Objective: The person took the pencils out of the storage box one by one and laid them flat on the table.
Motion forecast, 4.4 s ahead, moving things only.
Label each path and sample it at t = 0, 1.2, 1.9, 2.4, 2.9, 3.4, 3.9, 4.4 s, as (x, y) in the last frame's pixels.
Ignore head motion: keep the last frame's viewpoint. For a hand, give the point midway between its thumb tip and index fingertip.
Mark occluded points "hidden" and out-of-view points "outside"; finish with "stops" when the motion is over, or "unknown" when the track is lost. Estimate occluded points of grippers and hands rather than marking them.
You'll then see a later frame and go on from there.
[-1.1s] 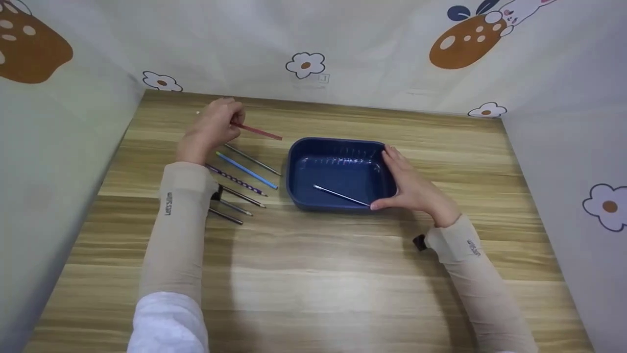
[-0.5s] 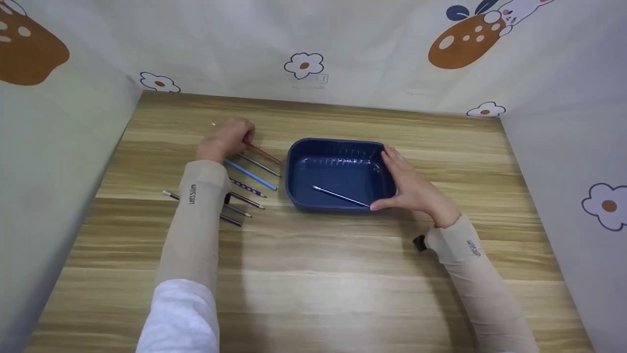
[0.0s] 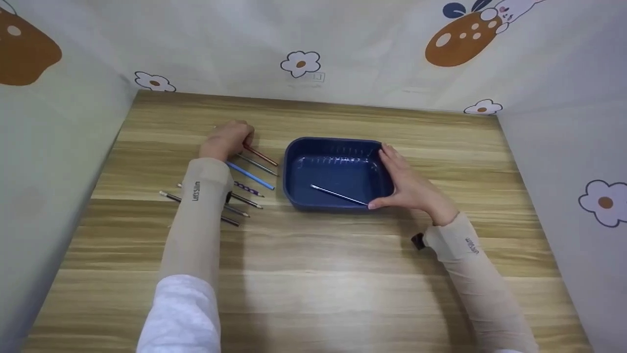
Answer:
dark blue pencil with silver stripes: (341, 195) (341, 195) (341, 195) (341, 195) (341, 192) (341, 189) (321, 171) (240, 178)
left hand: (239, 149) (282, 139) (320, 173) (326, 193) unknown

